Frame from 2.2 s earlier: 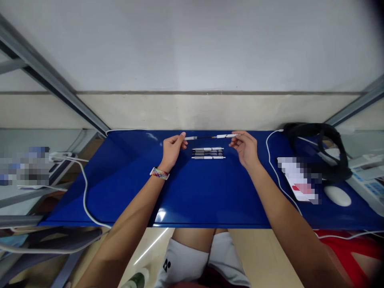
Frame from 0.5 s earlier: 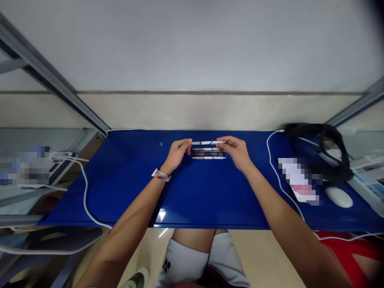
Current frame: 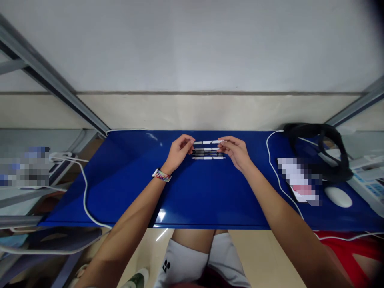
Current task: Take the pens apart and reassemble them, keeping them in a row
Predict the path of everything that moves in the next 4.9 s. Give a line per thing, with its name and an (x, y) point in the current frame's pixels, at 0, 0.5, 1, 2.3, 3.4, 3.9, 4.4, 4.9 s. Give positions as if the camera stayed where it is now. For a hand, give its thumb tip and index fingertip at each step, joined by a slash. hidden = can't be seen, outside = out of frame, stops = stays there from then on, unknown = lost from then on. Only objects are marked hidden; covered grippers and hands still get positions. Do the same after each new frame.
right hand: (221, 142)/(219, 140) (221, 142)/(219, 140) (220, 143)/(219, 141) (221, 142)/(219, 141) (225, 139)/(223, 136) (226, 138)/(225, 136) stops

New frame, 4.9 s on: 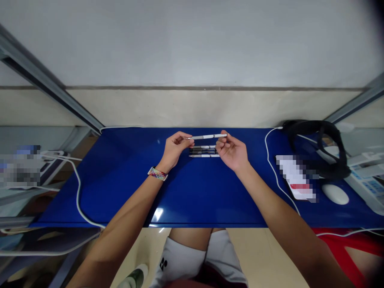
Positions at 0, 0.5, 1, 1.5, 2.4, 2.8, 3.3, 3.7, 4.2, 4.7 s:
right hand: (225, 134)/(225, 131) (227, 133)/(225, 130) (227, 133)/(227, 132) (226, 133)/(226, 131) (225, 134)/(226, 131) (230, 134)/(228, 133) (228, 135)/(226, 134) (223, 134)/(219, 132) (217, 141)/(212, 139) (221, 142)/(213, 143)

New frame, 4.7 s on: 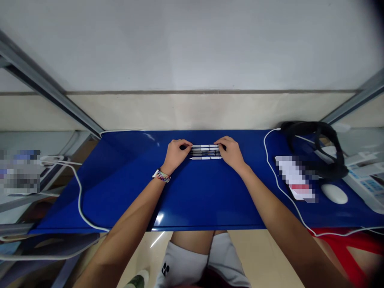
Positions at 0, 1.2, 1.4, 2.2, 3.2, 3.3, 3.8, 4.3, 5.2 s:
white pen with grey grip: (206, 158) (206, 158) (206, 158) (206, 159) (207, 150) (207, 149) (207, 143) stops
left hand: (190, 147)/(194, 146) (193, 141)/(199, 137) (193, 141)/(198, 138) (191, 145)/(193, 142) (201, 150)/(200, 151) (200, 148)/(199, 150) (198, 145)/(196, 144) (190, 138)/(191, 153) (189, 138)/(191, 148)
right hand: (221, 144)/(213, 145) (219, 139)/(214, 136) (216, 140)/(212, 139) (210, 160)/(211, 159) (212, 150)/(213, 151) (212, 147)/(213, 150) (219, 141)/(219, 140) (214, 144)/(214, 142) (217, 141)/(217, 139)

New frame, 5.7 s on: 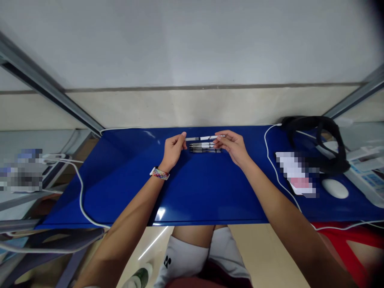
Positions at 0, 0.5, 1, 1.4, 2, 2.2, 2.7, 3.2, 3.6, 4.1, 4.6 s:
white pen with grey grip: (205, 138) (212, 134) (215, 133) (218, 132) (219, 131) (219, 132) (205, 139) (204, 140) (203, 140) (204, 138) (209, 135)
left hand: (186, 132)/(186, 148) (186, 133)/(186, 134) (184, 132)/(184, 134) (182, 131)/(183, 136) (182, 130)/(183, 138) (183, 130)/(185, 139) (185, 132)/(183, 150) (185, 132)/(181, 152) (183, 131)/(183, 150) (183, 130)/(182, 148) (185, 132)/(184, 134)
right hand: (218, 137)/(216, 135) (222, 135)/(221, 132) (227, 134)/(225, 131) (230, 133)/(228, 130) (231, 133)/(230, 130) (231, 133)/(230, 130) (215, 141)/(214, 138) (214, 142)/(213, 139) (214, 142)/(212, 140) (215, 141)/(214, 137) (221, 136)/(220, 133)

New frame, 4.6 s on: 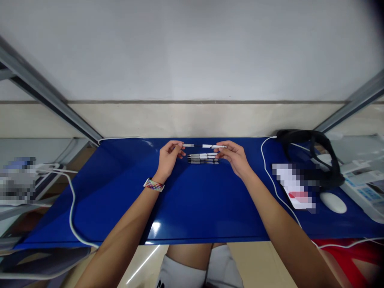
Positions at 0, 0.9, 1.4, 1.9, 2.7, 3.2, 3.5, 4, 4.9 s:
left hand: (183, 143)/(183, 145) (187, 148)/(186, 145) (188, 148)/(188, 145) (188, 148)/(187, 145) (187, 147)/(186, 144) (193, 150)/(193, 151) (187, 145)/(186, 159) (190, 148)/(190, 145) (192, 150)/(192, 149)

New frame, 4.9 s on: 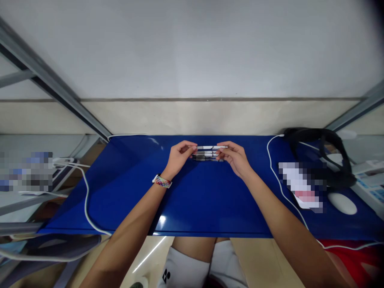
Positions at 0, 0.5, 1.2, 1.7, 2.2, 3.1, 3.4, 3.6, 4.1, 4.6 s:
right hand: (219, 149)/(219, 146) (227, 143)/(223, 141) (229, 144)/(226, 142) (233, 143)/(227, 140) (234, 142)/(226, 139) (231, 143)/(229, 139) (224, 143)/(222, 140) (222, 144)/(219, 142) (222, 148)/(216, 146) (223, 150)/(216, 147)

